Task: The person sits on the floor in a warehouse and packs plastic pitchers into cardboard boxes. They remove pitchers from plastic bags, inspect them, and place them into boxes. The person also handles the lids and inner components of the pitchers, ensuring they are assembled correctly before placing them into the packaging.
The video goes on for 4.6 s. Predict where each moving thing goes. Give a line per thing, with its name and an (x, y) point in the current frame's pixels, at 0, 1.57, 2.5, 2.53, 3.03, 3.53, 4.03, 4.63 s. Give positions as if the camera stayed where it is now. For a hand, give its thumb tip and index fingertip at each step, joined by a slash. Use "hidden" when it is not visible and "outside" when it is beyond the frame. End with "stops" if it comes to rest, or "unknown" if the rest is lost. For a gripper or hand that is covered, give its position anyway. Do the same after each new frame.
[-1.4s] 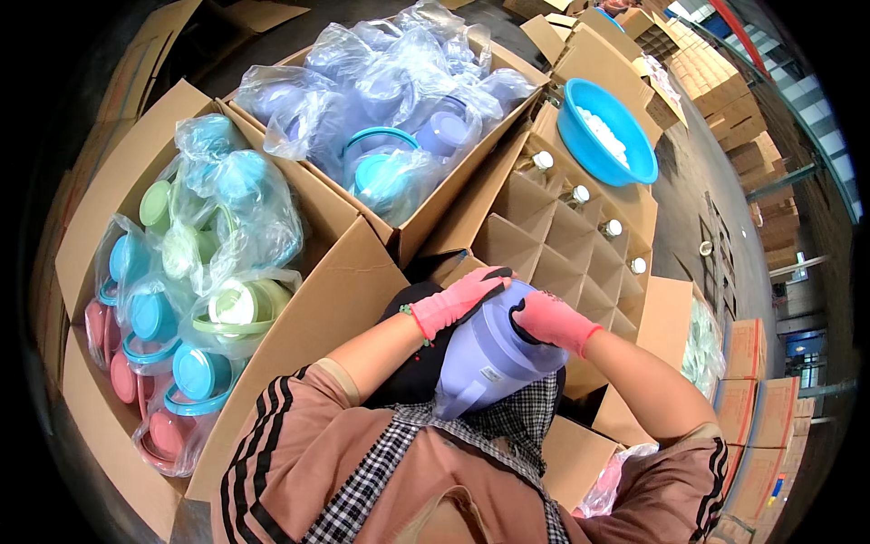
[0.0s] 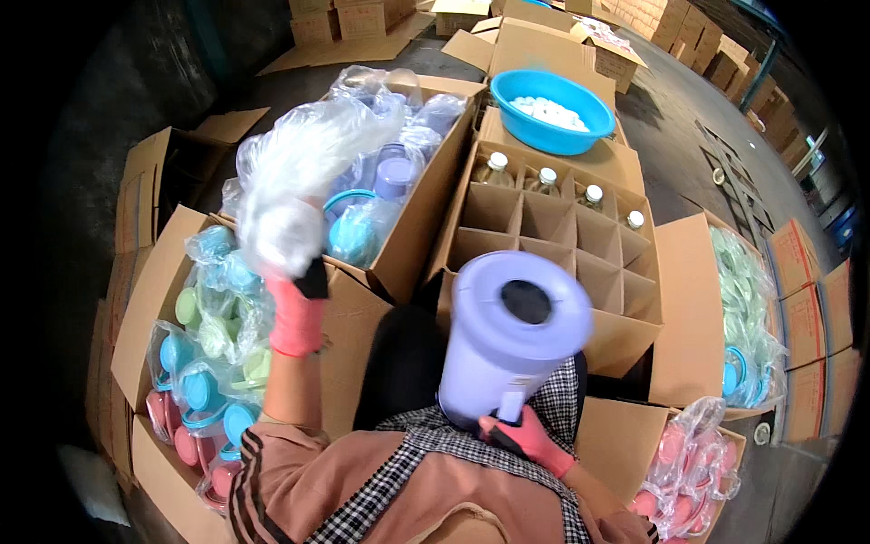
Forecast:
purple thermos pitcher: (506, 340) (484, 339) (484, 339) (484, 339) (504, 331) (515, 305) (578, 315) (632, 331)
clear plastic bag: (306, 170) (532, 200) (526, 234) (541, 237) (477, 222) (545, 203) (590, 276) (606, 311)
left hand: (310, 232)/(284, 210) (457, 324)/(462, 273) (396, 296)/(407, 283) (404, 309)/(414, 297) (450, 337)/(458, 326) (454, 257)/(488, 263) (521, 393)/(514, 347) (339, 275)/(332, 271)
right hand: (483, 420)/(482, 421) (526, 400)/(513, 353) (523, 407)/(526, 394) (521, 412)/(523, 397) (524, 380)/(533, 360) (563, 375)/(592, 346) (598, 409)/(615, 374) (600, 354)/(614, 323)

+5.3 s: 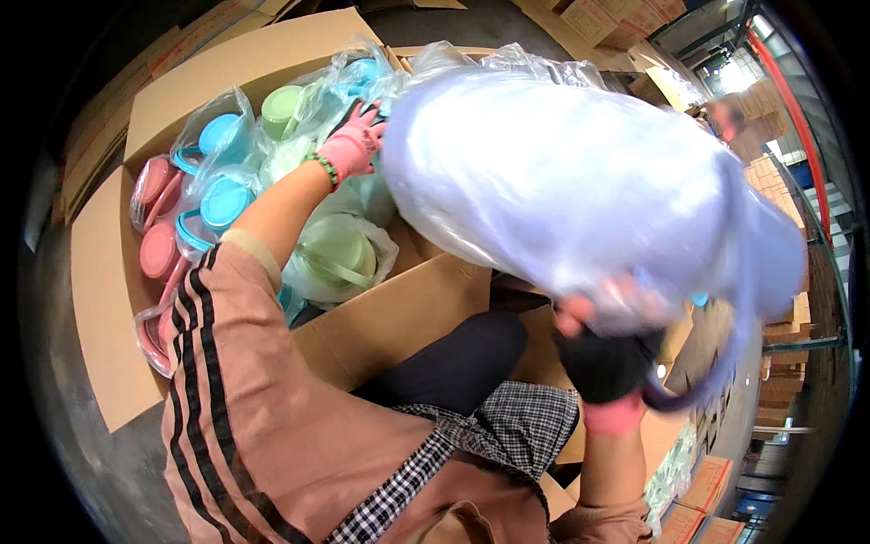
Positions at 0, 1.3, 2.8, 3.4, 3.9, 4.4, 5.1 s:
purple thermos pitcher: (571, 197) (416, 225) (433, 219) stops
clear plastic bag: (544, 190) (401, 249) (411, 228) stops
light blue thermos pitcher: (386, 150) (386, 150) (386, 150) (381, 140) (757, 295) (592, 377) (535, 368)
clear plastic bag: (395, 181) (395, 181) (395, 181) (388, 152) (796, 362) (607, 373) (488, 402)
bagged green thermos pitcher: (302, 170) (297, 174) (314, 175) (348, 197) stops
left hand: (381, 165)/(389, 136) (391, 222)/(385, 186) (292, 175)/(303, 153) (375, 146)/(371, 126) unknown
right hand: (661, 311)/(627, 289) (415, 241)/(431, 223) (552, 374)/(565, 361) (553, 418)/(565, 412) (611, 393)/(662, 370) (531, 439)/(578, 400) (514, 446)/(566, 420)

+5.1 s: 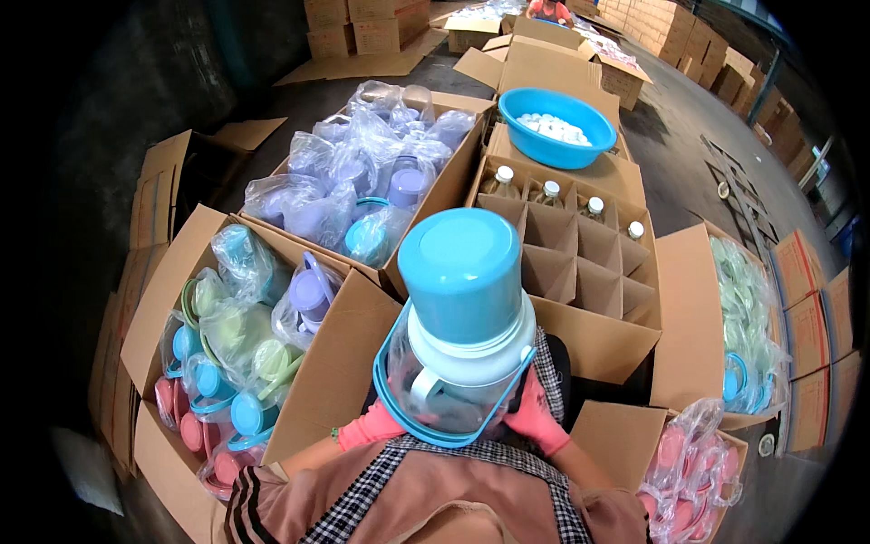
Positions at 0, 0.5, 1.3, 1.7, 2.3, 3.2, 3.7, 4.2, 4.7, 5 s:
light blue thermos pitcher: (458, 333) (519, 318) (538, 339) (538, 316) (538, 357) (538, 351) (593, 197) (471, 343) (485, 352) (489, 345)
clear plastic bag: (442, 388) (476, 362) (494, 342) (495, 324) (515, 355) (465, 327) (461, 215) (442, 390) (443, 382) (443, 382)
blue round cap with black center: hidden hidden hidden hidden (429, 323) (468, 305) (543, 69) (487, 278) (515, 277) (509, 276)
left hand: (435, 425)/(420, 361) (470, 411)/(473, 356) (496, 393)/(508, 354) (480, 385)/(483, 353) (466, 371)/(468, 349) (298, 268)/(301, 259) (413, 381)/(421, 376) (426, 362)/(431, 354) (491, 286)/(495, 256) (484, 283)/(492, 253)
right hand: (490, 408)/(525, 352) (593, 314)/(600, 226) (578, 364)/(608, 315) (510, 418)/(497, 398) (578, 380)/(567, 355) (628, 355)/(636, 330) (652, 274)/(667, 257) (470, 415)/(474, 409) (557, 280)/(561, 270) (544, 279)/(543, 263)

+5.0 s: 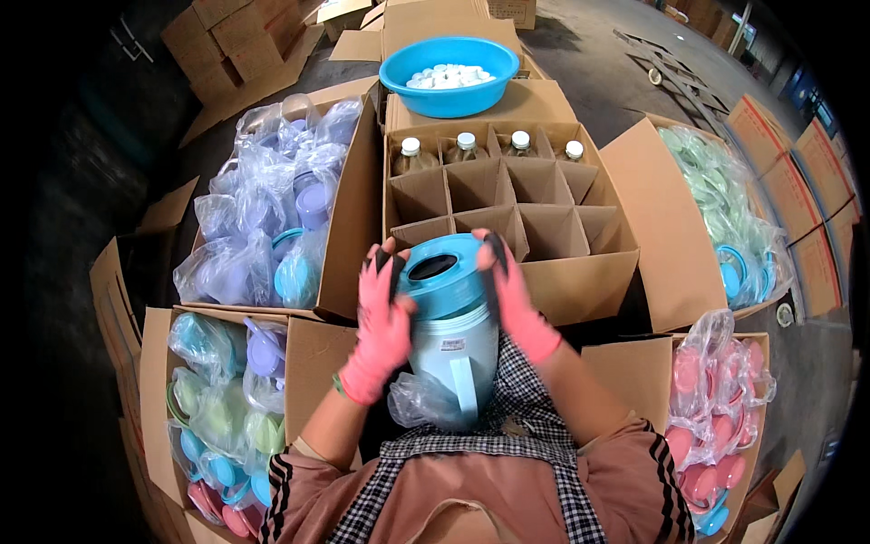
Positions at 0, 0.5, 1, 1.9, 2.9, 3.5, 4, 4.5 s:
light blue thermos pitcher: (451, 356) (451, 356) (451, 356) (451, 356) (451, 356) (451, 356) (456, 335) (451, 355)
blue round cap with black center: (438, 271) (412, 185) (437, 170) (448, 191) (316, 232) (327, 252) (326, 296) (420, 232)
silver glass thermos liner: (572, 154) (572, 154) (572, 154) (577, 165) (508, 112) (438, 195) (447, 285) (444, 304)
left hand: (410, 293)/(408, 254) (409, 243)/(386, 206) (422, 198)/(414, 187) (433, 206)/(431, 202) (352, 201)/(385, 186) (342, 225)/(375, 220) (350, 272)/(386, 265) (376, 248)/(346, 192)
right hand: (480, 258)/(475, 236) (452, 215)/(473, 140) (437, 173)/(455, 164) (571, 172)/(586, 160) (658, 175)/(640, 172) (490, 197)/(497, 174) (471, 300)/(463, 262) (493, 159)/(453, 182)

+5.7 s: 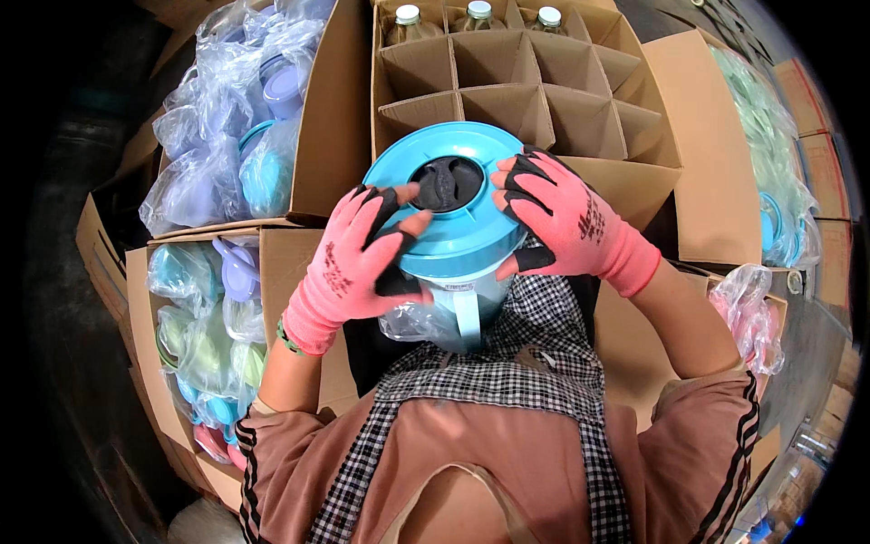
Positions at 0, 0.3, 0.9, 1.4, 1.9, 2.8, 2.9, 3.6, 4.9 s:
light blue thermos pitcher: (459, 288) (459, 288) (459, 288) (457, 296) (450, 276) (449, 261) (446, 262) (443, 275) (453, 287)
blue round cap with black center: (447, 190) (451, 187) (440, 182) (405, 160) (408, 134) (421, 143) (419, 145) (429, 157) (440, 181)
left hand: (423, 290)/(418, 222) (429, 275)/(425, 225) (312, 184)/(355, 131) (246, 158)/(320, 111) (266, 124)/(329, 102) (309, 128)/(349, 103) (311, 129)/(350, 104) (317, 167)/(358, 139) (442, 298)/(398, 214)
right hand: (513, 274)/(502, 197) (513, 258)/(504, 208) (542, 143)/(496, 134) (525, 82)/(473, 97) (522, 60)/(472, 75) (507, 105)/(490, 81) (506, 112)/(491, 84) (540, 60)/(508, 59) (554, 73)/(524, 60)

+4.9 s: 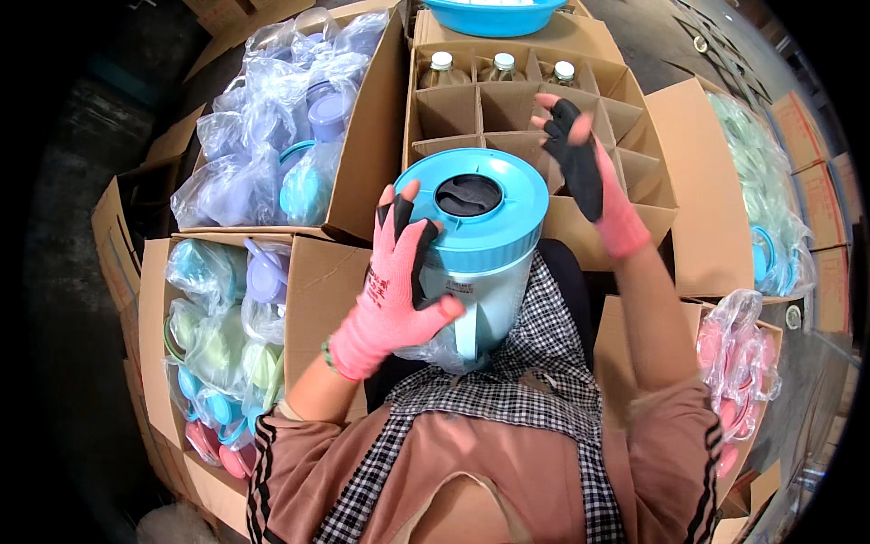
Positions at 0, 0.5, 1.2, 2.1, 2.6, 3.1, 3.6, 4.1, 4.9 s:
light blue thermos pitcher: (473, 292) (465, 284) (458, 281) (460, 301) (453, 301) (452, 299) (475, 301) (485, 296) (454, 332)
clear plastic bag: (434, 352) (434, 352) (434, 352) (434, 352) (434, 352) (434, 352) (434, 352) (446, 370) (209, 190)
blue round cap with black center: (470, 200) (461, 199) (467, 202) (493, 240) (496, 253) (485, 251) (492, 234) (491, 224) (456, 246)
left hand: (465, 297)/(435, 224) (393, 181)/(408, 163) (410, 185)/(419, 165) (420, 199)/(469, 193) (414, 204)/(469, 195) (415, 204)/(467, 200) (414, 198)/(452, 200) (430, 359)/(429, 329) (166, 370)/(152, 327)
right hand: (560, 121)/(537, 111) (526, 158)/(509, 149) (517, 190)/(512, 169) (480, 235)/(499, 234) (504, 232)/(511, 229) (512, 255)/(506, 242) (528, 341)/(528, 320) (476, 338)/(468, 350) (584, 324)/(508, 315)

